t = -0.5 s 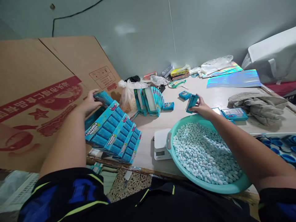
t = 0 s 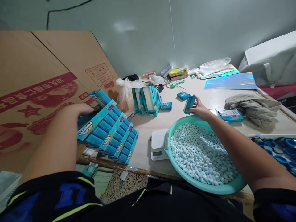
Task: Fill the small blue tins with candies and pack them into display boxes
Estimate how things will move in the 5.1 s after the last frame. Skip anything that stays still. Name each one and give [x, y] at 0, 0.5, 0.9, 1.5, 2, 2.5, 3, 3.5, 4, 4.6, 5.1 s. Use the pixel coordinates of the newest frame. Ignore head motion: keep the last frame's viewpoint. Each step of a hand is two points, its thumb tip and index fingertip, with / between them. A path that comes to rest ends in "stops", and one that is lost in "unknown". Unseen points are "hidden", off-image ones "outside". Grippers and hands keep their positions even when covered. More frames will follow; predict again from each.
small blue candy tin: [190, 104] [190, 104] [189, 104] [189, 104] [179, 103] [180, 119] [182, 123] [189, 122] [193, 134] [191, 131] [195, 132]
right hand: [186, 111]/[192, 94] [186, 111]/[192, 94] [186, 111]/[192, 94] [185, 111]/[192, 93] [184, 116]/[180, 91] [190, 144]/[195, 123] [193, 144]/[195, 128] [187, 151]/[192, 132] [193, 148]/[191, 137] [198, 124]/[202, 119] [201, 110]/[208, 108]

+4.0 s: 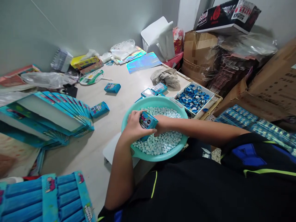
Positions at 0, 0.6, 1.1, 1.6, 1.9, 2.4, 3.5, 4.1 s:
small blue candy tin: [148, 124] [145, 123] [148, 122] [146, 124] [146, 122] [146, 122] [138, 123] [141, 122]
left hand: [154, 131]/[147, 112] [152, 128]/[145, 118] [154, 125]/[146, 118] [154, 127]/[145, 118] [154, 126]/[146, 117] [152, 125]/[145, 116] [144, 122]/[141, 119] [146, 123]/[143, 117]
right hand: [154, 135]/[147, 128] [146, 113]/[146, 107] [141, 99]/[145, 94] [139, 105]/[146, 101] [139, 106]/[147, 105] [136, 107]/[146, 111] [143, 115]/[141, 117] [147, 116]/[137, 108]

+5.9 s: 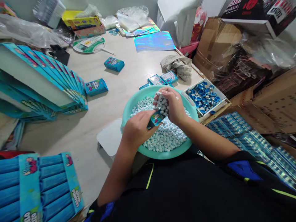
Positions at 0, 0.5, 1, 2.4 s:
small blue candy tin: [156, 120] [153, 114] [156, 114] [150, 114]
left hand: [158, 122]/[156, 111] [157, 119]/[154, 107] [158, 120]/[153, 108] [154, 118]/[149, 107]
right hand: [160, 92]/[159, 95] [161, 94]/[159, 96] [161, 97]/[161, 100] [146, 113]/[146, 101]

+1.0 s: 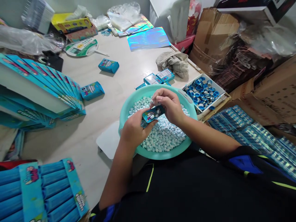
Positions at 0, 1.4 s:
small blue candy tin: [153, 115] [146, 116]
right hand: [156, 98]/[156, 101] [142, 115]/[142, 103]

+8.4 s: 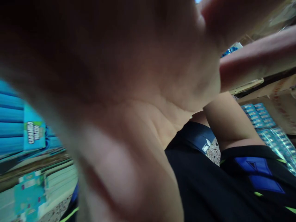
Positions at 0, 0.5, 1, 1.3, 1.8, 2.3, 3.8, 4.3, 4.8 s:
small blue candy tin: hidden hidden [147, 67] [142, 64] [132, 53] [93, 74] [105, 86] stops

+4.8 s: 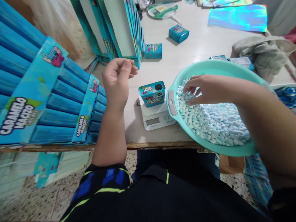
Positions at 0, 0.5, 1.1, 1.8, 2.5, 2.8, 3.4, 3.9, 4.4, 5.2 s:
small blue candy tin: [152, 94] [152, 94] [152, 94] [152, 94] [152, 94] [152, 94] [155, 103] [153, 95] stops
left hand: [132, 60]/[133, 65] [133, 63]/[136, 68] [137, 68]/[140, 70] [139, 70]/[141, 69] [144, 70]/[147, 71] [144, 71]/[147, 72] [153, 96]/[157, 86] [153, 89]/[156, 81] [148, 74]/[149, 72] [145, 70]/[146, 72]
right hand: [187, 103]/[185, 96] [191, 101]/[188, 101] [189, 88]/[186, 88] [169, 78]/[163, 80] [158, 86]/[151, 85] [157, 86]/[152, 89] [157, 91]/[154, 96] [167, 78]/[160, 83] [163, 84]/[153, 87] [168, 75]/[160, 76]

